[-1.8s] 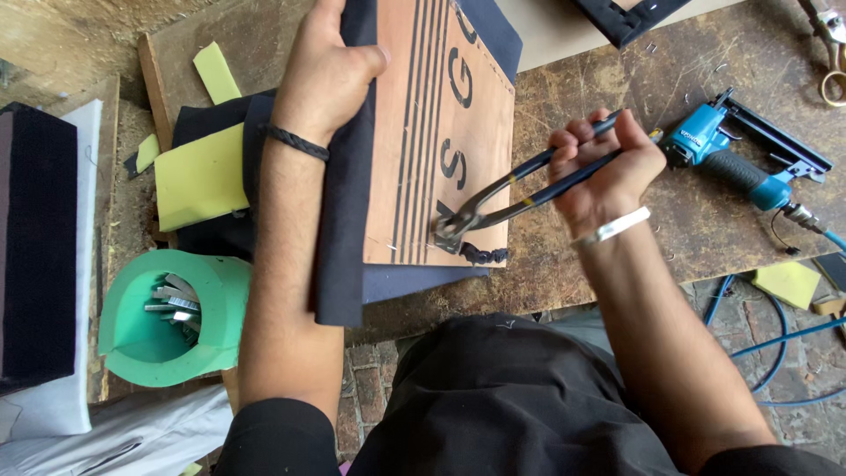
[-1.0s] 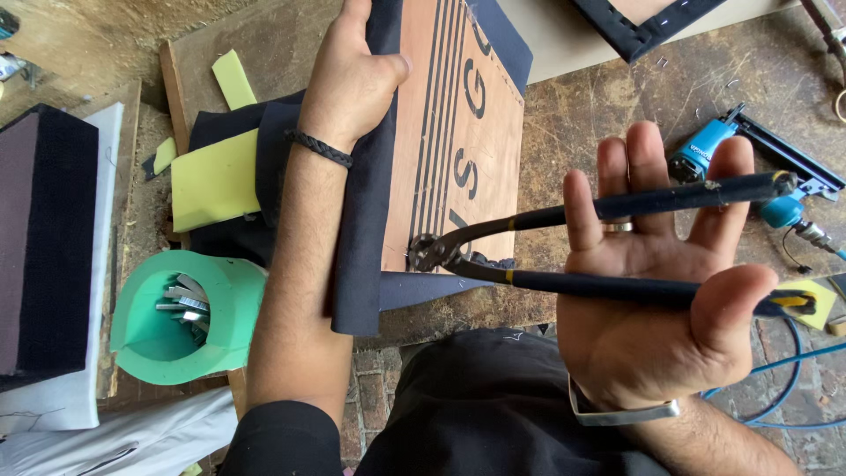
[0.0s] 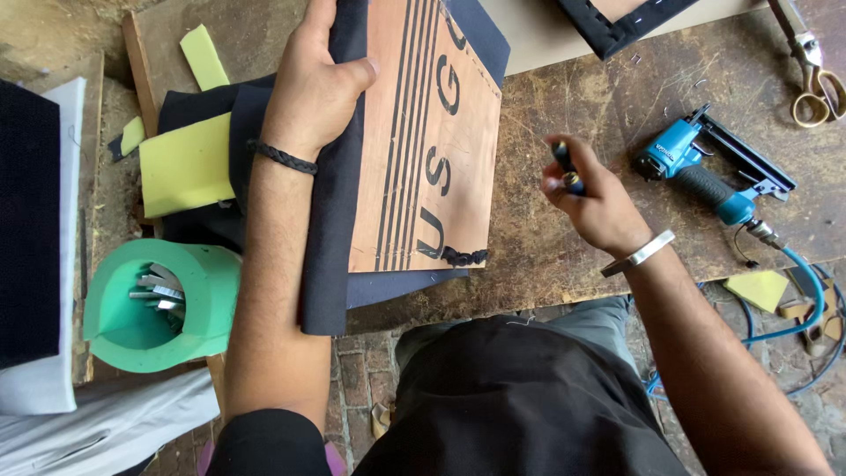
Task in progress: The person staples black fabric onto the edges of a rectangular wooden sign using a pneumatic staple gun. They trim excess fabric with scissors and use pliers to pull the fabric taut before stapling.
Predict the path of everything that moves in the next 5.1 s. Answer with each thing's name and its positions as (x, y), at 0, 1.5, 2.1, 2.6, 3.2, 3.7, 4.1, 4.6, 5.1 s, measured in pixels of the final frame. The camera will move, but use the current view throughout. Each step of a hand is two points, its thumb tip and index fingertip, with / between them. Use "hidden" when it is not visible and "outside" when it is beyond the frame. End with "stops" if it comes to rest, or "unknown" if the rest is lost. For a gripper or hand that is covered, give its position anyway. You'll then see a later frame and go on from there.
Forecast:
wooden board wrapped in black fabric: (412, 145) (408, 108) (402, 124) (399, 124) (396, 120) (388, 107) (356, 75) (345, 88) (353, 88)
blue-handled pincers: (567, 169) (529, 197) stops
blue pneumatic staple gun: (707, 165) (707, 165) (707, 165) (699, 152) outside (534, 51) (582, 111) stops
left hand: (366, 63)/outside outside outside outside (387, 12)/outside (390, 0)/outside (262, 104)/(291, 46) (234, 118)/(288, 65) (304, 200)/(286, 163)
right hand: (544, 184)/(548, 143) outside outside (637, 194)/(704, 134) outside (525, 90)/(541, 73) (464, 153)/(455, 134) (319, 249)/(349, 259) (331, 254)/(352, 250)

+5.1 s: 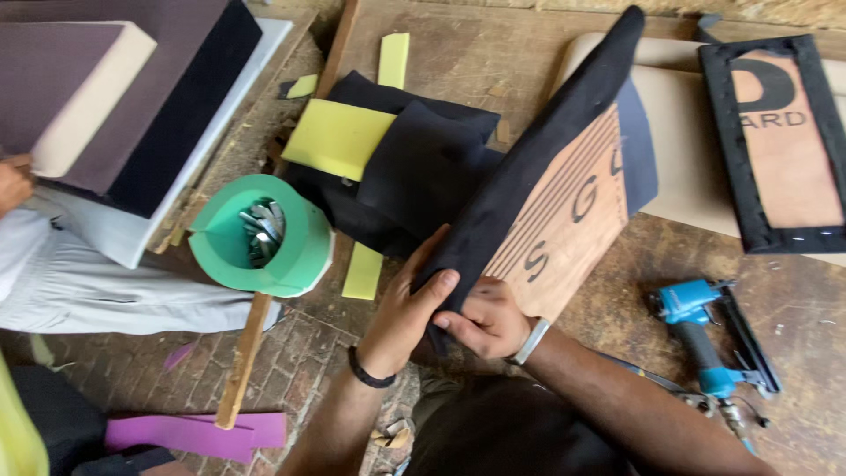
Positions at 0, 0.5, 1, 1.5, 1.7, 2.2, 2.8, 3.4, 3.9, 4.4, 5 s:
wooden board wrapped in black fabric: (545, 209) (548, 222) (553, 230) (571, 226) (572, 239) (573, 234) (565, 249) (577, 257) (588, 257) (677, 334) (743, 391)
blue pneumatic staple gun: (710, 333) (702, 326) (639, 326) (590, 340) (638, 310) (636, 286) (687, 244) (580, 352) (704, 349) (756, 423) (756, 423)
left hand: (456, 269)/(450, 222) (465, 301)/(461, 217) (472, 311)/(478, 214) (479, 336)/(477, 217) (497, 279)/(524, 190) (565, 220)/(595, 133) (564, 231)/(601, 131) (588, 214)/(601, 139) (597, 234)/(615, 148) (711, 362)/(725, 233) (526, 233)/(544, 230)
right hand: (440, 315)/(454, 319) (661, 350)/(706, 326) (621, 360)/(630, 334) (579, 390)/(573, 352) (607, 354)/(615, 303) (620, 323)/(633, 276) (663, 287)/(668, 233) (565, 391)/(581, 384) (688, 377)/(716, 367) (727, 376)/(719, 348) outside

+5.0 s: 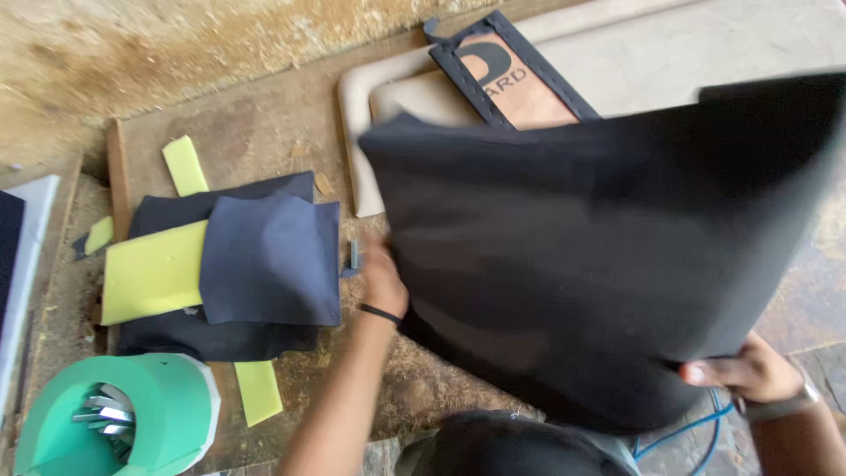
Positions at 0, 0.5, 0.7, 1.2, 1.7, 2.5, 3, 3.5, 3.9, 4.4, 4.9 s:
wooden board wrapped in black fabric: (582, 258) (361, 246) (373, 288) (375, 286) (354, 274) (358, 261) (345, 264) (360, 305) (380, 319) (392, 310) (401, 309)
blue pneumatic staple gun: (609, 273) (609, 273) (609, 273) (609, 273) (609, 273) (609, 273) (609, 273) (609, 273) (609, 273) (604, 261) (582, 256)
left hand: (378, 233)/(397, 221) (329, 211)/(332, 127) (360, 284)/(382, 189) (345, 299)/(365, 224) (300, 255)/(299, 226) (209, 320)/(205, 269) (210, 289)/(162, 297) (284, 188)/(344, 200) (463, 185)/(479, 158) (463, 212)/(472, 147) (472, 213)/(481, 143)
right hand: (696, 368)/(676, 305) (486, 286)/(451, 265) (471, 221)/(455, 153) (439, 192)/(445, 194) (443, 216)/(438, 179) (510, 188)/(467, 160) (468, 190)/(470, 180) (489, 168)/(486, 183) (483, 201)/(489, 194) (586, 298)/(611, 266) (562, 296)/(559, 263)

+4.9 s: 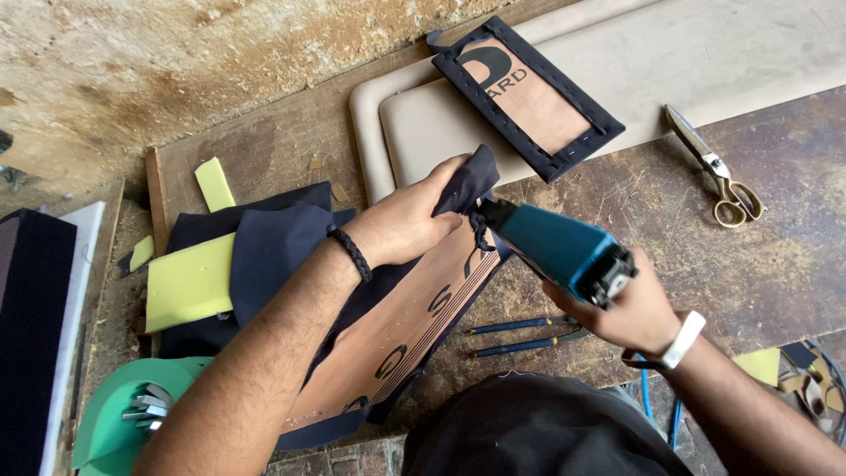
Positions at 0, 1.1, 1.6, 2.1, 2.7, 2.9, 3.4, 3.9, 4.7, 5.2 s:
wooden board wrapped in black fabric: (394, 315) (404, 252) (413, 218) (355, 211) (353, 209) (349, 210) (352, 214) (368, 230) (366, 229) (381, 238)
blue pneumatic staple gun: (562, 254) (621, 256) (622, 254) (622, 254) (622, 254) (622, 254) (622, 254) (632, 255) (419, 316) (457, 194)
left hand: (456, 220)/(461, 154) (454, 133)/(441, 82) (319, 321)/(308, 296) (300, 322)/(292, 330) (249, 245)/(283, 198) (282, 249)/(297, 211) (333, 293)/(310, 250) (347, 316)/(313, 253) (352, 321)/(307, 250) (330, 169)/(357, 130)
right hand: (549, 295)/(545, 263) (605, 283)/(618, 244) (445, 334)/(430, 300) (331, 326)/(329, 284) (322, 298)/(349, 320) (318, 310)/(340, 326) (407, 286)/(406, 290) (610, 286)/(650, 241) (444, 355)/(429, 336) (471, 238)/(466, 196)

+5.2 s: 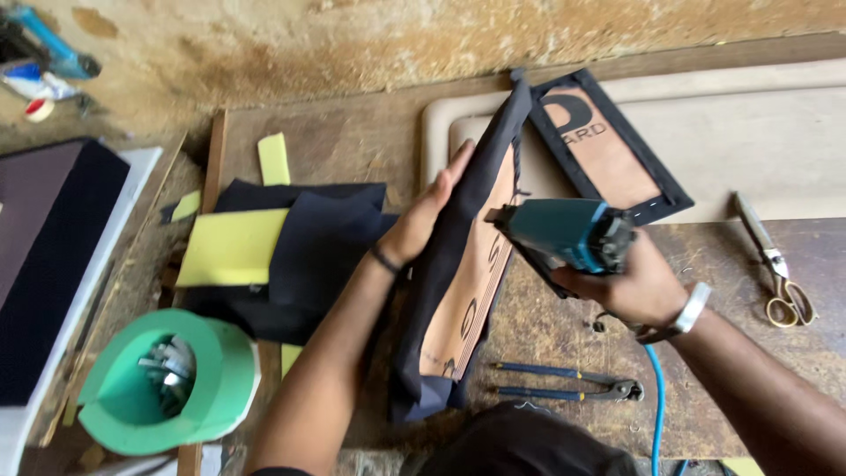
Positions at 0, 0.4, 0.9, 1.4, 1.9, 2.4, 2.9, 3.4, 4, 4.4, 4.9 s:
wooden board wrapped in black fabric: (463, 258) (454, 272) (462, 264) (467, 254) (466, 247) (463, 265) (467, 240) (431, 269) (437, 302) stops
blue pneumatic staple gun: (562, 238) (552, 220) (583, 169) (557, 225) (520, 272) (538, 262) (530, 280) (641, 290) (664, 348) (729, 395) (714, 389)
left hand: (442, 179)/(465, 146) (484, 194)/(482, 129) (480, 205)/(480, 133) (450, 220)/(468, 169) (444, 261)/(445, 184) (442, 274)/(442, 192) (413, 222)/(445, 191) (335, 280)/(351, 240) (597, 351)/(604, 291) (637, 447)/(652, 398) (621, 429)/(638, 390)
right hand: (557, 284)/(559, 240) (559, 262)/(554, 211) (569, 214)/(564, 182) (550, 283)/(539, 234) (523, 316)/(520, 272) (531, 299)/(524, 244) (519, 324)/(517, 272) (633, 306)/(599, 272) (651, 355)/(629, 322) (742, 419)/(728, 427) (727, 402)/(714, 384)

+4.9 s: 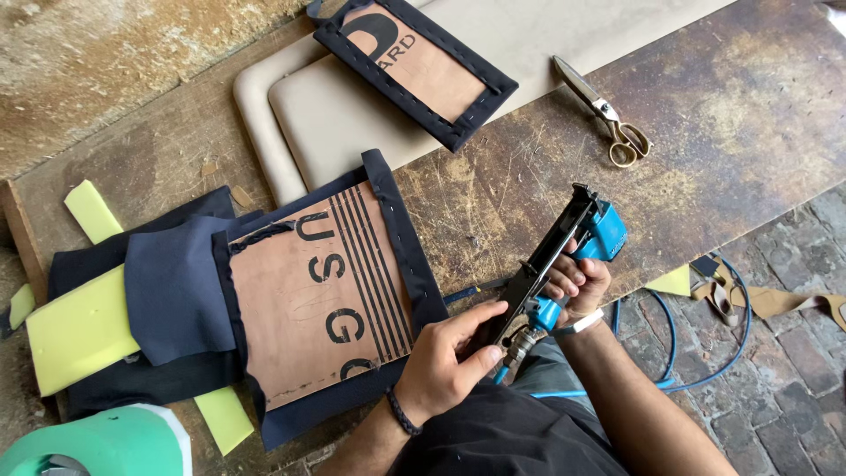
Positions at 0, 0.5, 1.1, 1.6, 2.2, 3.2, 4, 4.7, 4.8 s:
wooden board wrapped in black fabric: (324, 294) (324, 294) (324, 294) (340, 297) (270, 288) (302, 253) (273, 274) (340, 312) (353, 323)
blue pneumatic staple gun: (562, 267) (557, 267) (470, 267) (433, 286) (387, 315) (359, 293) (369, 314) (623, 204) (621, 210)
left hand: (496, 349)/(503, 302) (488, 319)/(491, 287) (421, 297)/(454, 277) (270, 378)/(271, 380) (132, 356)/(210, 264) (279, 324)/(226, 236) (125, 338)/(225, 243) (248, 384)/(254, 368) (269, 390)/(275, 380)
right hand: (588, 262)/(574, 253) (583, 258)/(566, 249) (488, 275)/(456, 268) (433, 312)/(432, 295) (394, 367)/(386, 316) (365, 334)/(344, 286) (384, 357)/(374, 323) (619, 231)/(613, 200) (618, 215)/(616, 190)

